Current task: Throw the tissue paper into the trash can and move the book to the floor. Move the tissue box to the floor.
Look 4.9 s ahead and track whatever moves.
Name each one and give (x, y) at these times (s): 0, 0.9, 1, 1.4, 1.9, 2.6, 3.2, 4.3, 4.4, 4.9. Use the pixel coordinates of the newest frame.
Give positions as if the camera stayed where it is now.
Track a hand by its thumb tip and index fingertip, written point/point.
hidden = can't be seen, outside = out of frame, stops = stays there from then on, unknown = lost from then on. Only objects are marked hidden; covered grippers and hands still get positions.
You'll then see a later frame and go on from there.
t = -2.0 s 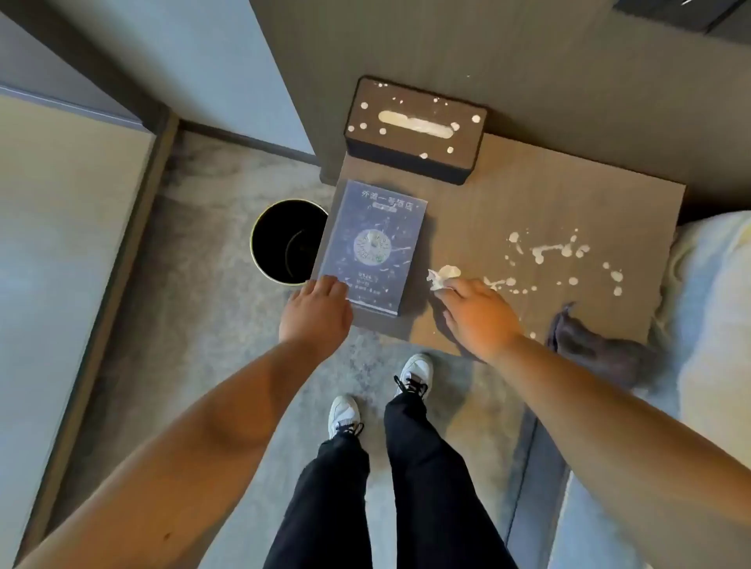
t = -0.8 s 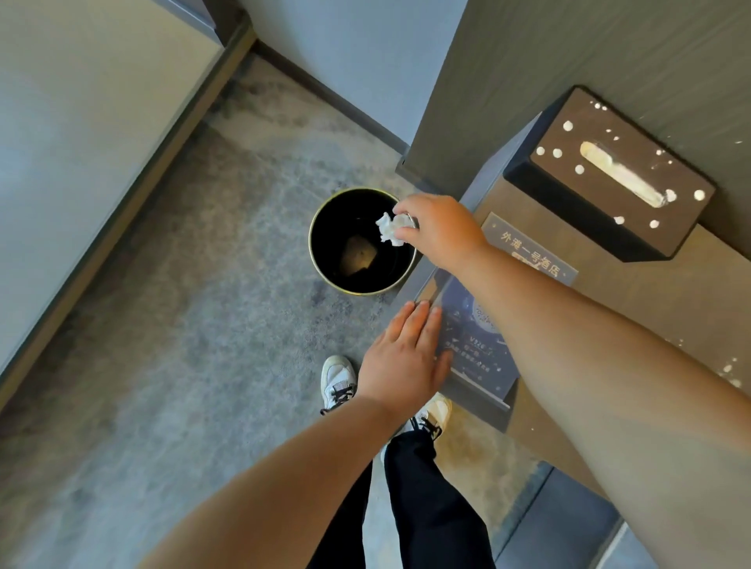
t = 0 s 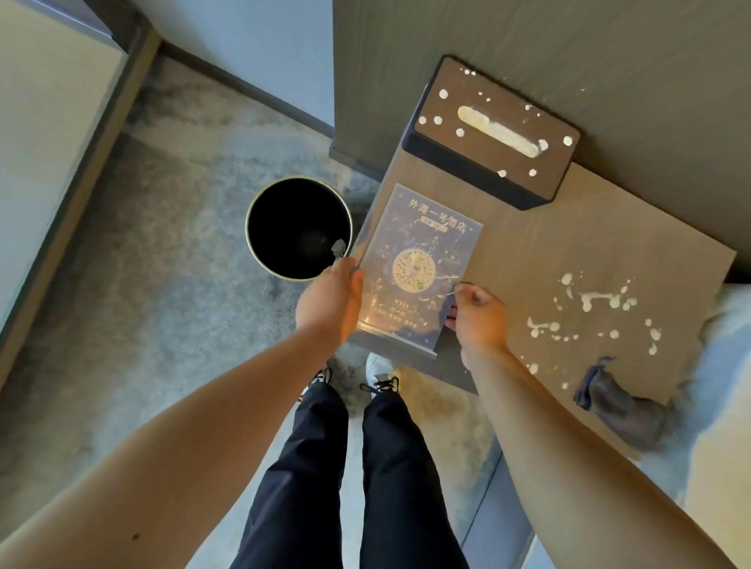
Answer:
blue book with round emblem: (414, 270) (193, 445) (200, 462) (219, 461) (197, 417) (199, 417) (190, 408) stops
dark brown tissue box: (495, 134) (495, 134) (495, 134) (495, 134) (495, 134) (495, 134) (495, 134) (495, 137) (494, 138) (349, 176)
left hand: (355, 269)/(351, 264) (191, 502)/(209, 499) (208, 510)/(223, 506) (228, 490)/(241, 487) (209, 446)/(214, 436) (203, 448)/(210, 449) (211, 418)/(212, 437) (413, 91)/(418, 123) (413, 96)/(419, 131) (253, 205)/(280, 207)
right hand: (458, 286)/(448, 288) (202, 407)/(212, 410) (205, 426)/(211, 431) (218, 435)/(223, 441) (210, 398)/(207, 406) (214, 392)/(219, 396) (233, 373)/(238, 367) (552, 174)/(535, 173) (554, 172)/(537, 172) (431, 159)/(411, 162)

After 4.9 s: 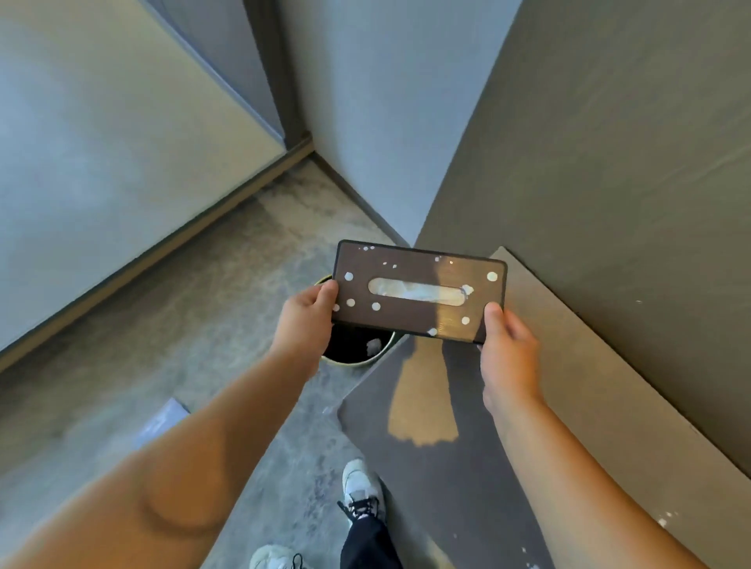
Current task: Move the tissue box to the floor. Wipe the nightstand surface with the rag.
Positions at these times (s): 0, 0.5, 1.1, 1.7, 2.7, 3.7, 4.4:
dark brown tissue box: (418, 292) (176, 403) (233, 394) (241, 391) (250, 392) stops
dark gray rag: hidden hidden hidden hidden outside outside (663, 432)
left hand: (333, 284)/(352, 293) (118, 455)/(142, 450) (193, 430)/(206, 423) (206, 426)/(212, 419) (342, 440)/(341, 424) (436, 423)/(428, 378) (431, 424)/(428, 378)
right hand: (491, 306)/(473, 301) (233, 363)/(224, 368) (264, 369)/(263, 365) (269, 368)/(269, 363) (433, 465)/(434, 446) outside (623, 412)/(628, 387)

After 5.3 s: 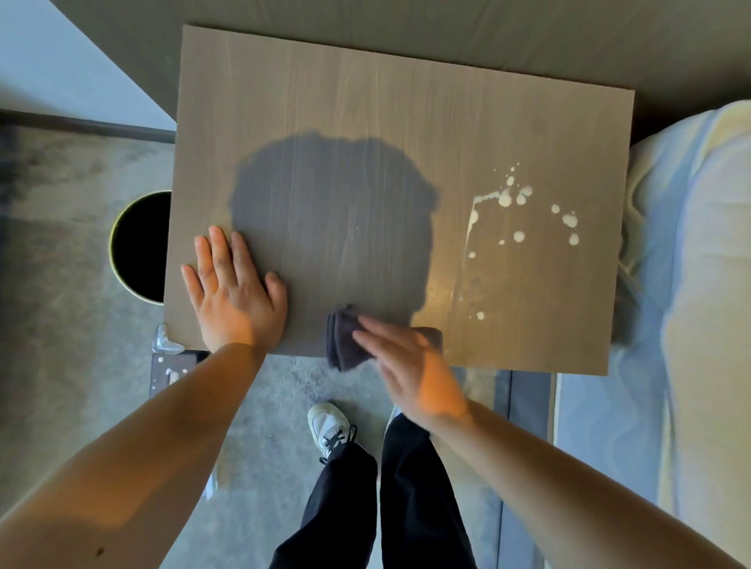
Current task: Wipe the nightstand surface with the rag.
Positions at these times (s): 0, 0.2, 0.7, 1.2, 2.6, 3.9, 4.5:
dark gray rag: (370, 341) (385, 142) (348, 142) (365, 374) (469, 309) (582, 194) (509, 369)
left hand: (267, 274)/(229, 236) (266, 275)/(230, 237) (268, 274)/(232, 238) (268, 274)/(233, 238) (330, 264)/(301, 231) stops
right hand: (373, 352)/(357, 327) (407, 168)/(400, 138) (356, 172)/(342, 146) (370, 384)/(346, 377) (452, 340)/(438, 306) (560, 218)/(558, 188) (486, 383)/(479, 355)

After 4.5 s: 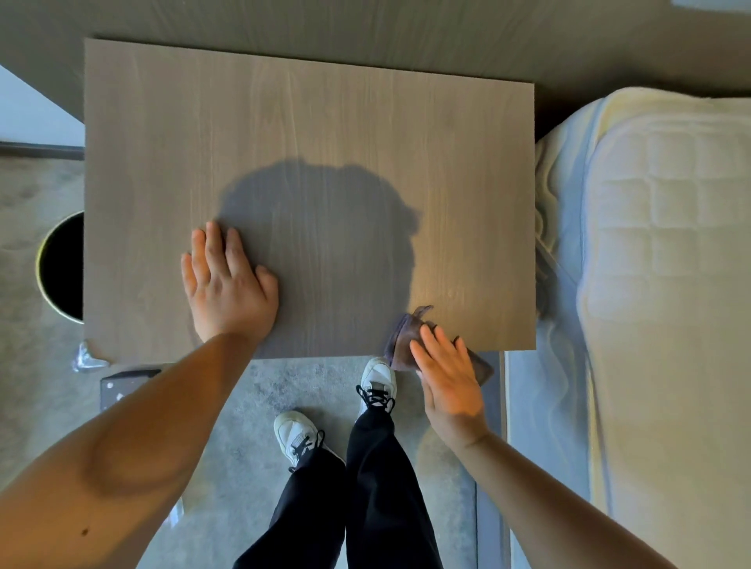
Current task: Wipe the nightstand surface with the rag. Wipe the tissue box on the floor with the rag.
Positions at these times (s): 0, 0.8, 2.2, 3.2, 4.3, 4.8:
dark brown tissue box: (127, 387) (127, 387) (127, 387) (128, 406) (138, 403) (139, 402)
dark gray rag: (429, 348) (324, 324) (145, 387) (134, 363) (94, 448) (98, 447)
left hand: (259, 270)/(227, 234) (205, 332)/(203, 303) (161, 471)/(170, 475) (112, 465)/(118, 463) (135, 445)/(133, 443) (133, 446)/(133, 444)
right hand: (420, 367)/(413, 341) (328, 307)/(311, 286) (131, 386)/(127, 387) (114, 362)/(118, 370) (107, 449)/(95, 447) (118, 443)/(104, 449)

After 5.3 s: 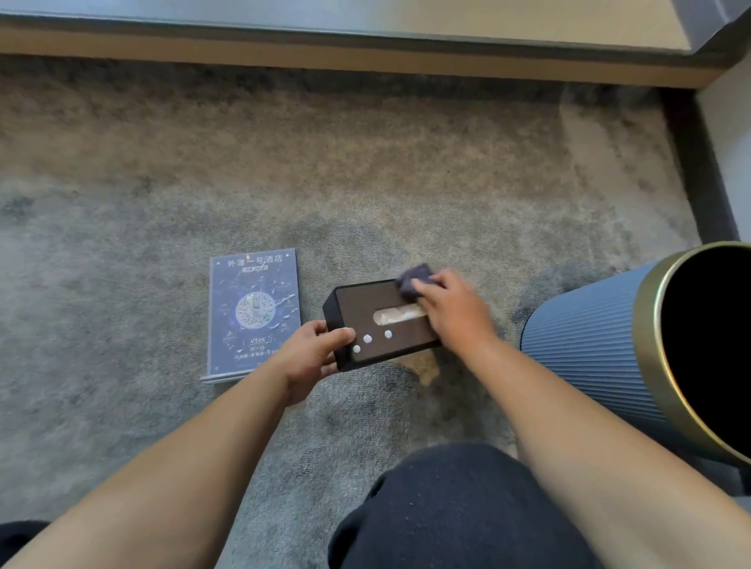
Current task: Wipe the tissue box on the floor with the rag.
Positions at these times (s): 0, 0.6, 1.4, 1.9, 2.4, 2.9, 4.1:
dark gray rag: (418, 282) (441, 271) (465, 328) (391, 334) (385, 332) (406, 329) (355, 352)
left hand: (354, 334)/(354, 328) (351, 334)/(346, 326) (351, 315)/(348, 321) (353, 316)/(349, 325) (351, 313)/(350, 320) (353, 314)/(346, 319) (356, 303)/(358, 320)
right hand: (420, 299)/(413, 285) (436, 282)/(435, 274) (467, 348)/(464, 324) (398, 362)/(388, 337) (388, 359)/(380, 334) (410, 353)/(405, 328) (358, 383)/(346, 354)

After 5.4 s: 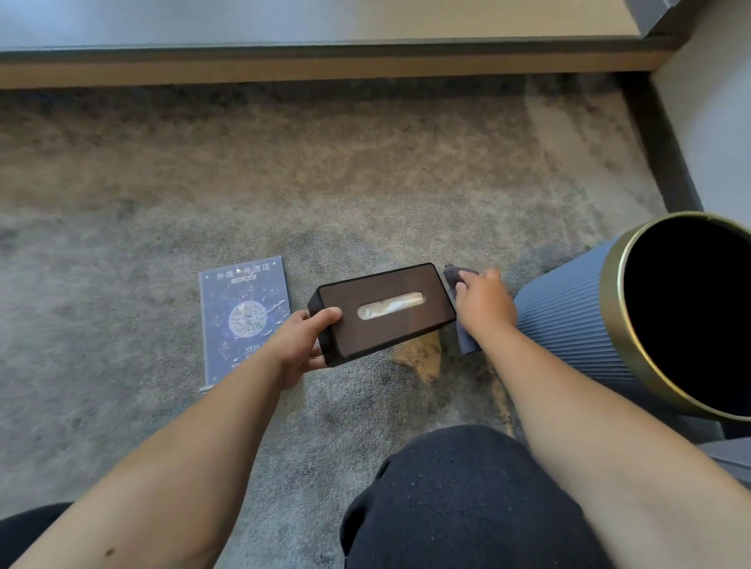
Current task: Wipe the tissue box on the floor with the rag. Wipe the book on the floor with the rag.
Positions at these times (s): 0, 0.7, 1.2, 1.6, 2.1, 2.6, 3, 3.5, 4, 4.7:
dark brown tissue box: (384, 311) (342, 287) (279, 264) (311, 271) hidden hidden hidden hidden hidden hidden
dark gray rag: (462, 303) (434, 326) (377, 319) (384, 325) stops
left hand: (340, 312)/(336, 316) (285, 289)/(290, 292) (209, 273)/(223, 273) (230, 276)/(247, 274) unknown
right hand: (462, 282)/(462, 277) (434, 307)/(436, 294) (380, 327)/(364, 328) (401, 224)/(381, 237) unknown

